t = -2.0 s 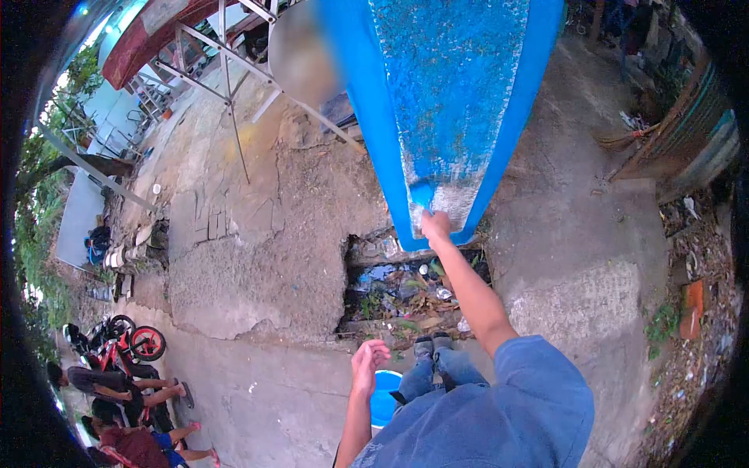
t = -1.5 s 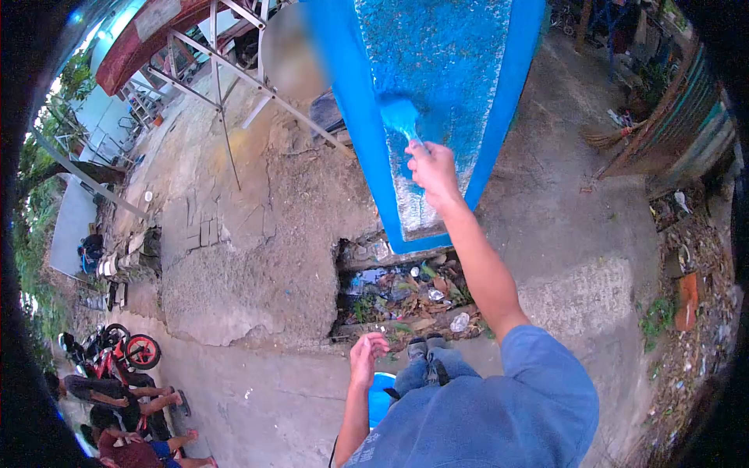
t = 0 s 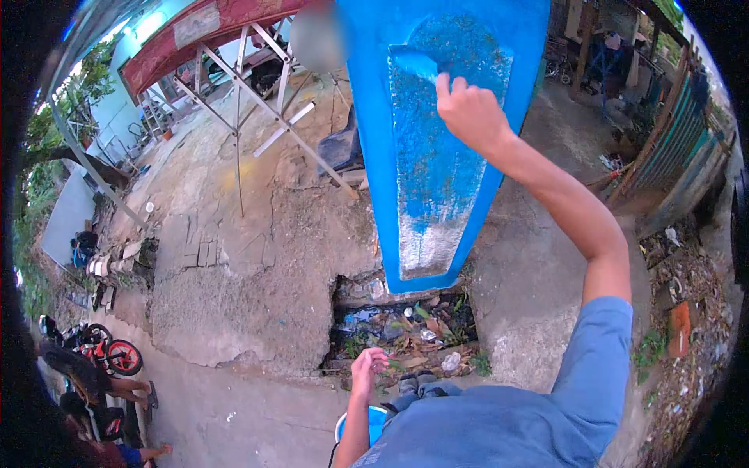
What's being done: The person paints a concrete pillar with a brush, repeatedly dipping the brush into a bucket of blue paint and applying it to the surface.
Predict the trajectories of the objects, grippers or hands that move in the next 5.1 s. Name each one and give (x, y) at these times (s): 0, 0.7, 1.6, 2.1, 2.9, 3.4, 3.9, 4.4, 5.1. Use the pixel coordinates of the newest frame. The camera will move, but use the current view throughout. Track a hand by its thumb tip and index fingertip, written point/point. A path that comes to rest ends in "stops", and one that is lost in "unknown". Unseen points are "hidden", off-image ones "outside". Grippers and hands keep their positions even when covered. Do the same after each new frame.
blue paintbrush: (424, 68) (422, 209) (421, 262) (417, 245) (412, 268) (438, 233) (430, 245) (420, 250) (419, 248)
left hand: (366, 352)/(381, 351) (374, 350)/(388, 350) (422, 323)/(425, 320) (410, 322)/(415, 319) (402, 324)/(408, 320) stops
right hand: (454, 100)/(457, 93) (437, 224)/(436, 217) (432, 273)/(430, 266) (429, 248)/(429, 246) (423, 275)/(423, 273) (450, 241)/(452, 238) (442, 256)/(443, 255) (432, 255)/(434, 253) (427, 258)/(427, 253)

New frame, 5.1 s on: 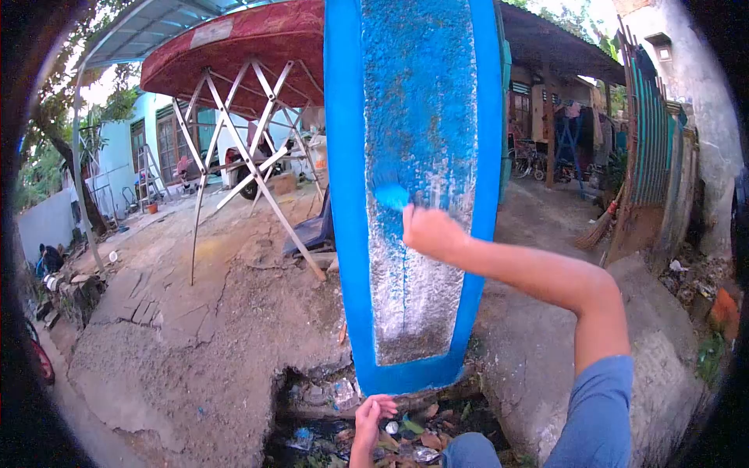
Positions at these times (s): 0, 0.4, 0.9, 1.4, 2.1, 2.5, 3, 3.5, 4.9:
blue paintbrush: (399, 201) (394, 287) (379, 170) (373, 272) (386, 125) (380, 206) (386, 224) (384, 193) outside
left hand: (375, 400)/(389, 397) (371, 406)/(386, 400) (375, 403)/(388, 399) (367, 409)/(380, 402) (357, 410)/(375, 401) (356, 413)/(375, 404) (356, 418)/(376, 408) (354, 417)/(375, 407) outside
right hand: (417, 226)/(416, 213) (417, 302)/(419, 301) (399, 189)/(401, 183) (394, 292)/(397, 289) (395, 133)/(404, 136) (387, 220)/(398, 220) (396, 230)/(406, 221) (395, 204)/(404, 200) outside

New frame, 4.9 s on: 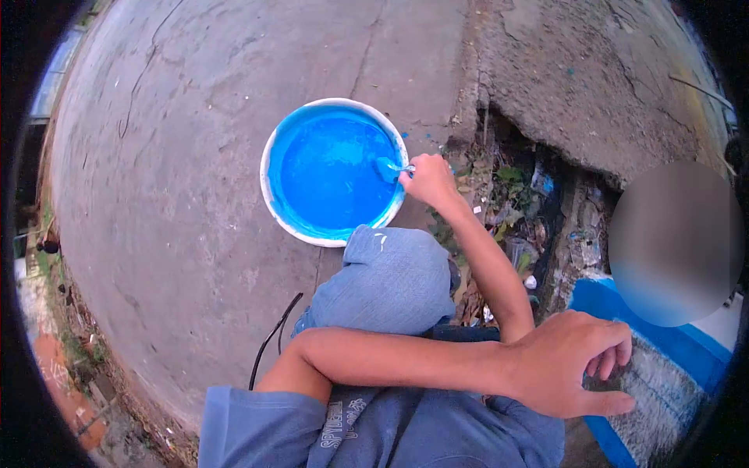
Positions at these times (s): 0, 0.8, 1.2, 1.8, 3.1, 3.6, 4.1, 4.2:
blue paintbrush: (394, 170) (401, 166) (441, 155) (653, 395) (635, 466) hidden (637, 452) (627, 440)
left hand: (617, 410)/(613, 362) (609, 409)/(603, 369) (595, 437)/(606, 401) (587, 465)/(583, 444) (601, 439)/(589, 430) (610, 437)/(596, 426) stops
right hand: (407, 175)/(415, 172) (404, 162)/(416, 169) (479, 159)/(476, 163) (646, 409)/(645, 401) outside unknown

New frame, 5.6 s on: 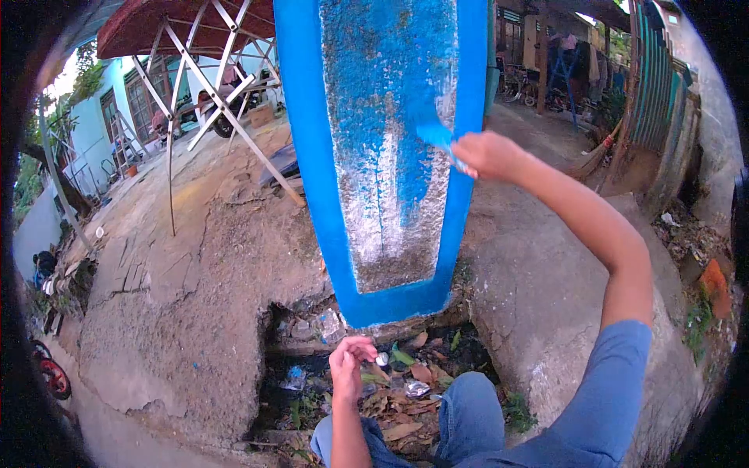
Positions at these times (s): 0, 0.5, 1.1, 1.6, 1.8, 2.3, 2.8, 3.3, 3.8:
blue paintbrush: (442, 139) (446, 89) (459, 128) (457, 154) (464, 75) (462, 91) (455, 170) (458, 8) (443, 66)
left hand: (346, 353)/(367, 343) (349, 351)/(370, 340) (354, 350)/(373, 339) (359, 349)/(380, 340) (363, 344)/(381, 335) unknown
right hand: (464, 166)/(463, 155) (459, 104)/(466, 96) (475, 156)/(473, 145) (468, 169)/(472, 159) (477, 92)/(482, 84) (471, 111)/(477, 103) (468, 184)/(474, 176) (463, 19)/(472, 14) (447, 84)/(459, 78)

